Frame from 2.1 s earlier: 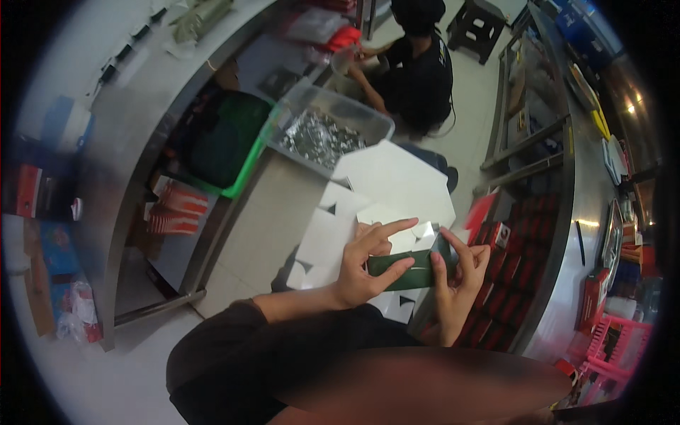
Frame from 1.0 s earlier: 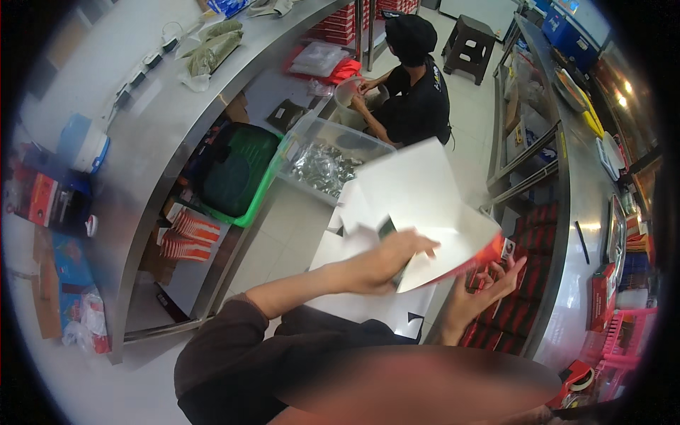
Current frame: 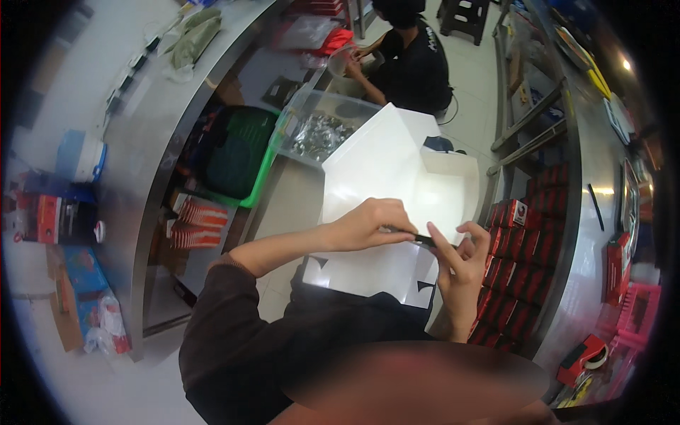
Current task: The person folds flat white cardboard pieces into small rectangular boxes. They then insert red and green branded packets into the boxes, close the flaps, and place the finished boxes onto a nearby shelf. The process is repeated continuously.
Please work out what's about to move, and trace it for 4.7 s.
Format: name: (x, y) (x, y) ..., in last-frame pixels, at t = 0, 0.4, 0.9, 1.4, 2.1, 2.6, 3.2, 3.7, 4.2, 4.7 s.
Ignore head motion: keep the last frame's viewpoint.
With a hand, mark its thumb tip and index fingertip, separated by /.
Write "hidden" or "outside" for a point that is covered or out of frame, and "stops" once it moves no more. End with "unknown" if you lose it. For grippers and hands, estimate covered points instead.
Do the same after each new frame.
red and green cardboard food box: (409, 191) (428, 192) (401, 186) (393, 225) (399, 216) (398, 233) (408, 206) (404, 204) (403, 195) (462, 173)
left hand: (407, 241)/(414, 232) (416, 207)/(418, 200) (421, 231)/(435, 210) (369, 288)/(391, 276) (342, 183)/(337, 151) (378, 240)/(362, 225) (368, 204)/(379, 177) (371, 214)/(381, 186) (378, 217)/(415, 178) (424, 228)/(436, 162)
right hand: (440, 250)/(435, 226) (401, 243)/(411, 252) (426, 250)/(442, 246) (529, 266)/(506, 245) (458, 234)/(461, 210) (454, 258)/(472, 239) (457, 226)/(456, 202) (437, 235)/(442, 216) (411, 230)/(421, 176) (422, 210)/(432, 197)

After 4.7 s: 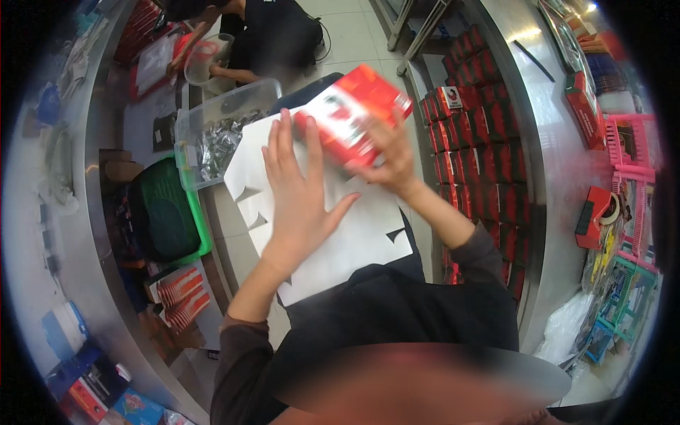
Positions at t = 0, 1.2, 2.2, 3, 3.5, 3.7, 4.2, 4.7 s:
red and green cardboard food box: (354, 117) (458, 92) (454, 96) stops
red and green cardboard food box: (335, 197) (312, 189) (317, 184) (386, 180) (341, 204) (346, 212) (293, 162) (293, 174)
left hand: (353, 191)/(318, 123) (372, 215)/(360, 196) (362, 209)/(364, 206) (377, 258)/(382, 245) (350, 265)/(346, 240) (357, 287)/(348, 257) (321, 210)/(322, 178) (304, 205)/(306, 196)
right hand: (343, 168)/(342, 156) (447, 108)/(445, 91) (435, 260)/(392, 205) (456, 231)/(466, 200) (367, 258)/(361, 230) (375, 273)/(375, 220) (372, 193)/(411, 143) (378, 223)/(378, 219)

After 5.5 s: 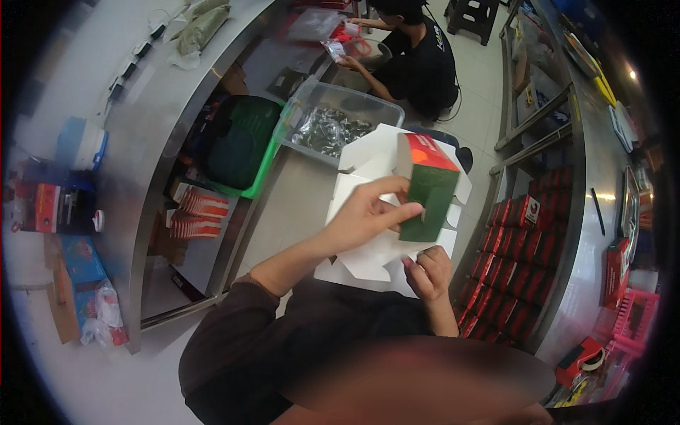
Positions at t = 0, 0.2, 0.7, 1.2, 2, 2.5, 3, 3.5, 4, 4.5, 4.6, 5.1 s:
red and green cardboard food box: (414, 202) (415, 177) (396, 193) (423, 192) (438, 235) (415, 223) (412, 228) (403, 228) (407, 217) (530, 184) (536, 194) (541, 217)
red and green cardboard food box: (367, 170) (367, 170) (367, 170) (367, 170) (367, 170) (367, 170) (367, 170) (367, 170) (367, 170) (367, 170) (367, 170) (419, 182)
left hand: (418, 214)/(422, 207) (422, 223)/(430, 209) (414, 242)/(431, 231) (376, 231)/(378, 233) (411, 210)/(404, 185) (377, 220)/(394, 198) (377, 216)/(391, 200) (378, 246)/(412, 200) (367, 237)/(405, 200) (444, 283)/(469, 247) (441, 288)/(463, 263) (443, 276)/(446, 270)
right hand: (397, 257)/(411, 265) (406, 237)/(421, 237) (422, 257)/(432, 254) (501, 256)/(512, 224) (465, 235)/(481, 228) (471, 244)/(455, 217) (460, 246)/(450, 226) (400, 271)/(429, 200) (405, 240)/(404, 206) (523, 201)/(524, 183) (526, 213)/(530, 193) (521, 224)/(533, 210)

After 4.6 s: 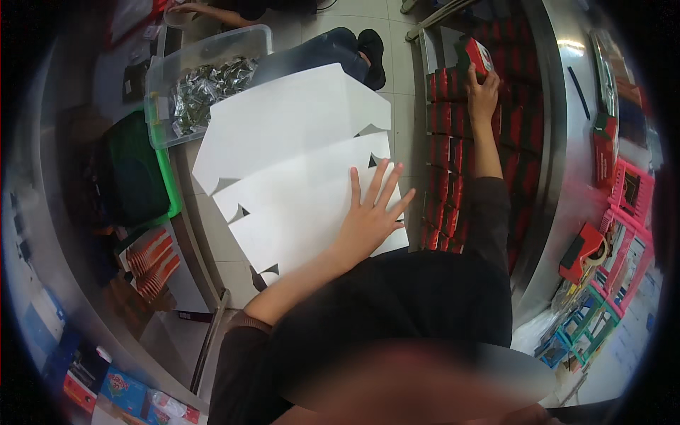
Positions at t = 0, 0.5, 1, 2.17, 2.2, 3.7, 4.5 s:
red and green cardboard food box: (478, 58) (491, 82) (493, 91) stops
red and green cardboard food box: (303, 175) (305, 166) (307, 194) (338, 282) (337, 293) (298, 247) (337, 270)
left hand: (403, 226)/(417, 191) (399, 218)/(400, 211) (350, 221)/(354, 208) (383, 271)/(359, 283) (387, 278)/(358, 291) (367, 247)/(373, 233) (418, 252)/(442, 245)
right hand: (470, 81)/(470, 60) (468, 93)/(479, 75) (407, 253)/(397, 196) (390, 258)/(389, 223) (389, 269)/(385, 236) (406, 234)/(397, 228) (408, 229)/(426, 236)

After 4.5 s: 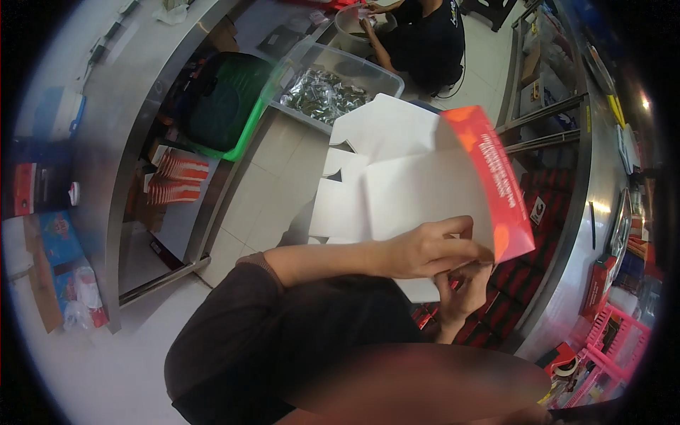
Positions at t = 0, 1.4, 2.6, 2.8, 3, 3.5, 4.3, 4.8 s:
red and green cardboard food box: (452, 202) (419, 229) (395, 215) (399, 213) (394, 210) (397, 207) (391, 205) (390, 205)
left hand: (459, 265)/(484, 258) (387, 203)/(387, 193) (350, 214)/(364, 196) (371, 231)/(397, 184) (364, 249)/(405, 180) (370, 217)/(402, 182) (384, 236)/(409, 182) (383, 235)/(408, 183)
right hand: (445, 262)/(459, 269) (454, 244)/(463, 241) (421, 244)/(424, 227) (399, 253)/(439, 203) (388, 259)/(428, 185) (397, 231)/(409, 189) (394, 241)/(420, 179) (394, 239)/(419, 179)

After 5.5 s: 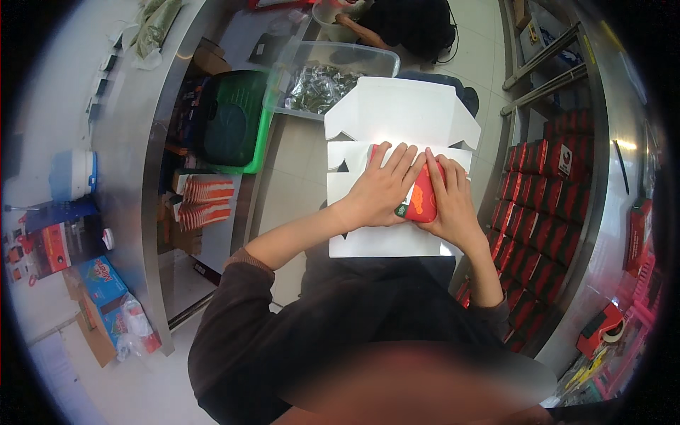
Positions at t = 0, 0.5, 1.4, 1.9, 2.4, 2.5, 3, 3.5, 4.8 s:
red and green cardboard food box: (407, 184) (407, 184) hidden hidden (407, 184) (406, 185) (408, 183) (404, 183) (558, 132)

